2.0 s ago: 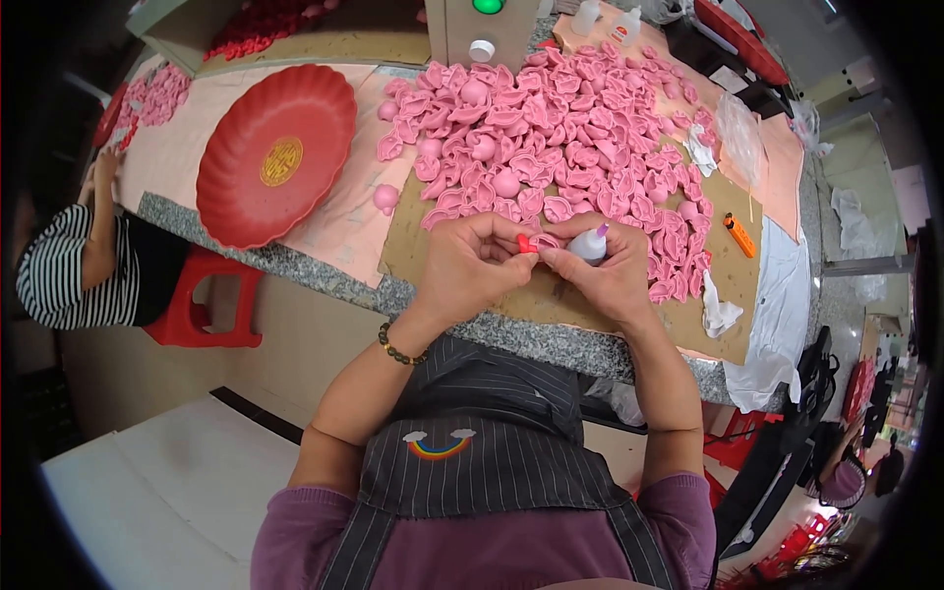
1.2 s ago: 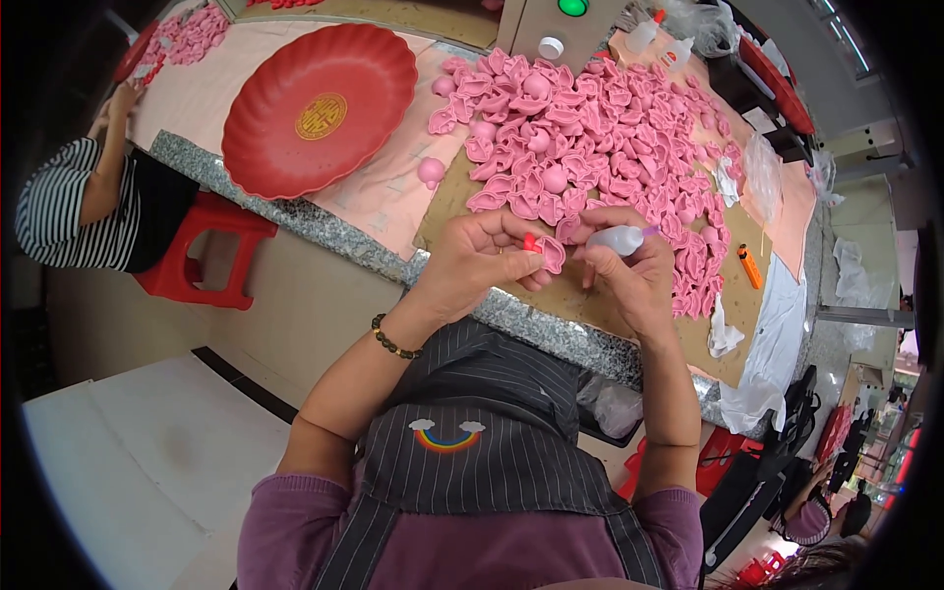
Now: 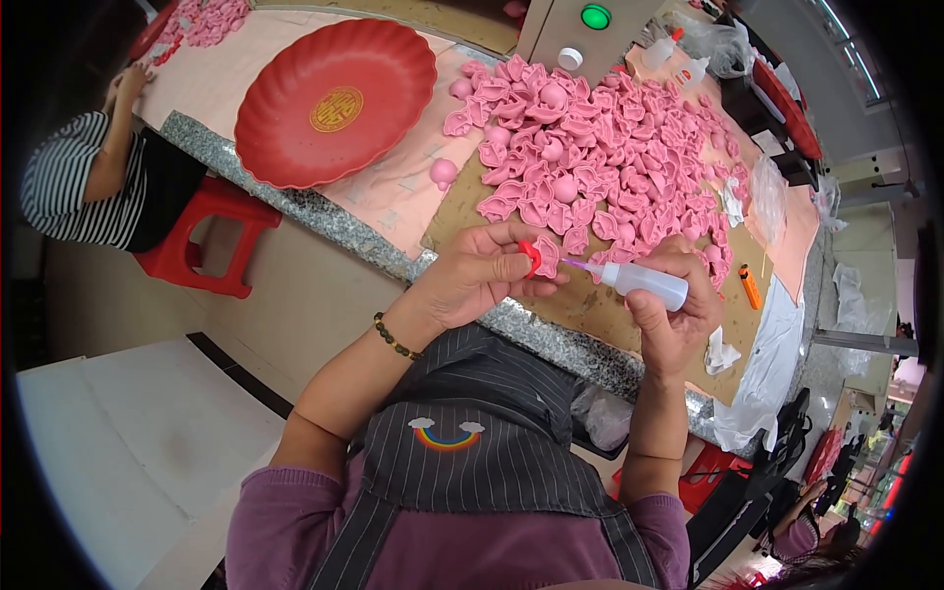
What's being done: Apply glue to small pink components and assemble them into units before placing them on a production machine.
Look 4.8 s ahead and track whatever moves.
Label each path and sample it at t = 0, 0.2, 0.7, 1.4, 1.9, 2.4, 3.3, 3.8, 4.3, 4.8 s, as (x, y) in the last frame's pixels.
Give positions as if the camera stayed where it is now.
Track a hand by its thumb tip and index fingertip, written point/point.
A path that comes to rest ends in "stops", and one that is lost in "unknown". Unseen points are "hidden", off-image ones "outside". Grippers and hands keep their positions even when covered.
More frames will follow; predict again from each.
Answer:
right hand: (625, 289)/(641, 265) (621, 291)/(641, 273) (608, 289)/(630, 273) (602, 289)/(625, 273) unknown

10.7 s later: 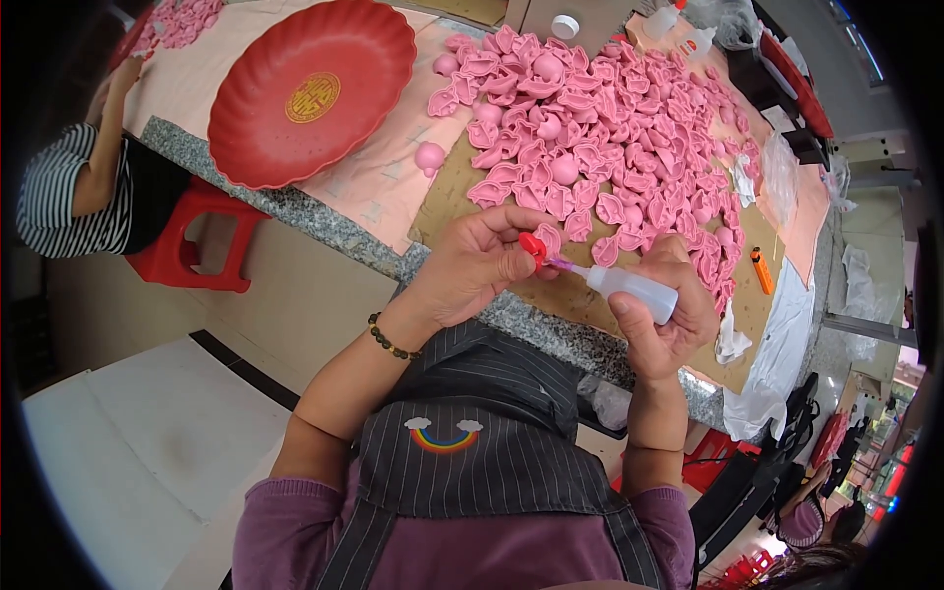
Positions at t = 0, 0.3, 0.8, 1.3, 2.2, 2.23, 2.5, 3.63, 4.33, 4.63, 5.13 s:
small glue bottle with purple nozzle: (631, 291) (638, 291) (638, 287) (717, 260) (759, 181) (760, 182) (740, 251) (650, 311) (648, 311) (656, 301) (653, 330)
pink half shell with red feet: (541, 245) (541, 248) (543, 257) (538, 251) (571, 281) (569, 282) (578, 259) (590, 271) stops
pink rounded half shell: hidden hidden hidden hidden (751, 156) (751, 157) (713, 219) (624, 280) (622, 277) (627, 277) (619, 298)
left hand: (527, 258)/(548, 219) (527, 260)/(549, 219) (531, 267)/(553, 226) (525, 262)/(549, 222) (557, 284)/(582, 257) (555, 286)/(581, 259) (566, 269)/(591, 242) (576, 275)/(601, 246) (575, 285)/(598, 257) stops
right hand: (608, 294)/(632, 279) (614, 294)/(635, 279) (615, 289)/(638, 274) (717, 288)/(712, 252) (747, 176)/(751, 169) (746, 178)/(751, 170) (704, 233)/(717, 235) (613, 288)/(633, 273) (619, 286)/(634, 264) (606, 293)/(626, 261) (616, 323)/(620, 286)

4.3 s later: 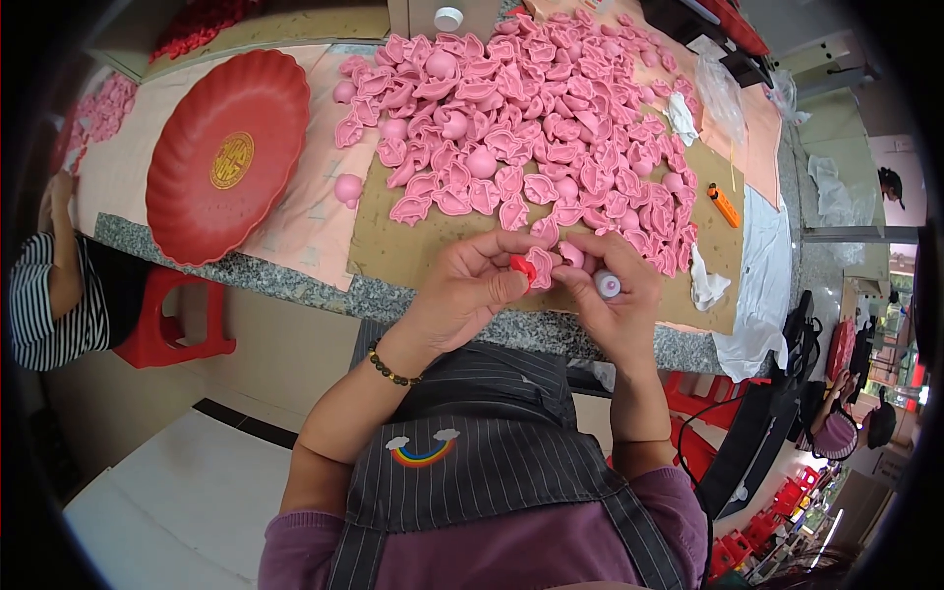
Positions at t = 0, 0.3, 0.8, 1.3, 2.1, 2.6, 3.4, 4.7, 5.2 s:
small glue bottle with purple nozzle: (606, 283) (611, 271) (614, 302) (604, 310) (608, 313) (609, 314) (608, 320) (584, 313) (588, 305)
pink rounded half shell: (571, 255) (575, 253) (571, 278) (563, 276) (556, 275) (556, 276) (555, 277) (549, 285) (551, 277)
left hand: (520, 277)/(539, 242) (518, 269)/(540, 235) (520, 272)/(541, 239) (519, 268)/(537, 235) (534, 286)/(548, 247) (538, 290)/(550, 251) (542, 293)/(550, 251) (530, 288)/(531, 266) (532, 288)/(532, 256)
right hand: (570, 265)/(580, 238) (557, 275)/(571, 238) (574, 304)/(569, 265) (556, 298)/(573, 263) (561, 289)/(570, 261) (563, 288)/(569, 263) (558, 292)/(563, 261) (527, 304)/(549, 257) (524, 311)/(550, 251)

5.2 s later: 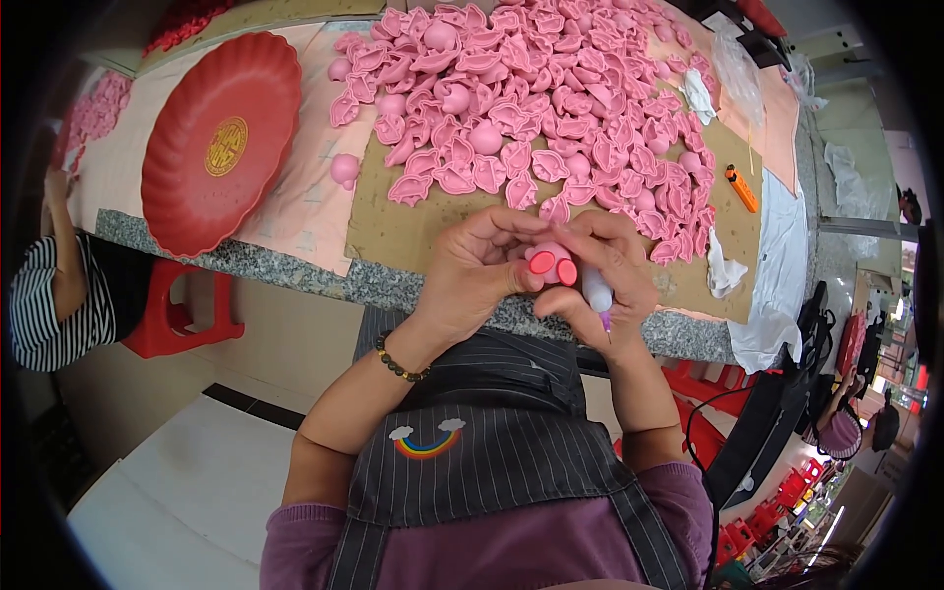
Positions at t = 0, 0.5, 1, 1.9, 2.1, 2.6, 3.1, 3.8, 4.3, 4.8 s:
small glue bottle with purple nozzle: (597, 292) (619, 268) (613, 283) (622, 268) (625, 269) (623, 268) (595, 273) (601, 285) (717, 273) (615, 302)
pink half shell with red feet: (546, 263) (571, 253) (562, 258) (555, 261) (557, 262) (556, 262) (537, 249) (550, 266) (541, 269) (537, 281)
pink rounded half shell: (558, 261) (565, 255) (558, 263) (561, 264) (563, 265) (562, 266) (545, 252) (560, 262) (550, 270) (543, 274)
crumpled white tissue: (723, 271) (723, 271) (723, 271) (723, 271) (723, 271) (723, 271) (723, 271) (723, 271) (714, 246) (549, 258)
left hand: (537, 273)/(538, 239) (550, 277)/(559, 236) (553, 278)/(562, 247) (566, 283)/(567, 245) (558, 275)/(564, 246) (557, 273)/(562, 240) (563, 269)/(554, 211) (541, 266)/(551, 245) (549, 284)/(556, 249) (550, 284)/(542, 261)
right hand: (528, 298)/(556, 234) (557, 286)/(572, 232) (557, 284)/(566, 243) (582, 276)/(580, 249) (582, 275)/(579, 249) (580, 278)/(581, 249) (562, 260)/(554, 238) (541, 286)/(563, 236) (714, 278)/(720, 258) (580, 282)/(586, 272)

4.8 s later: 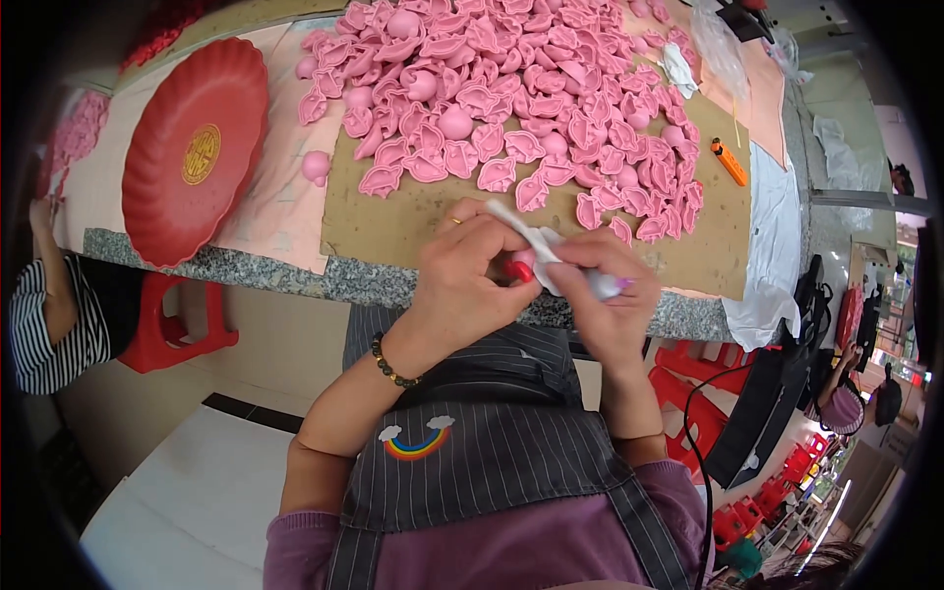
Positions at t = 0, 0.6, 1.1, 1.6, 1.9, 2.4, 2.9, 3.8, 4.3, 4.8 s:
small glue bottle with purple nozzle: (603, 285) (580, 272) (594, 238) (585, 234) (593, 251) (593, 244) (585, 252) (580, 239) (599, 244) (602, 248)
pink half shell with red feet: (521, 267) (521, 270) (522, 260) (512, 257) (502, 235) (526, 224) (521, 233) (524, 221) (548, 216) (547, 219)
pink rounded half shell: (527, 260) (527, 263) (531, 254) (520, 254) (510, 229) (534, 222) (529, 229) (533, 215) (551, 210) (550, 214)
crumpled white tissue: (531, 242) (524, 222) (533, 201) (527, 192) (529, 232) (527, 261) stops
left hand: (535, 270)/(525, 245) (523, 264)/(522, 249) (534, 266)/(519, 241) (530, 278)/(517, 236) (525, 253)/(507, 212) (527, 239)/(529, 201) (526, 241)/(526, 212) (522, 236)/(522, 198) (516, 220)/(527, 183) (492, 209)/(506, 168)
right hand: (566, 265)/(572, 254) (545, 248)/(552, 247) (560, 222)/(565, 219) (541, 208)/(541, 200) (556, 226)/(553, 203) (541, 238)/(542, 214) (546, 239)/(541, 221) (530, 237)/(537, 201) (542, 237)/(562, 198) (543, 237)/(561, 204)

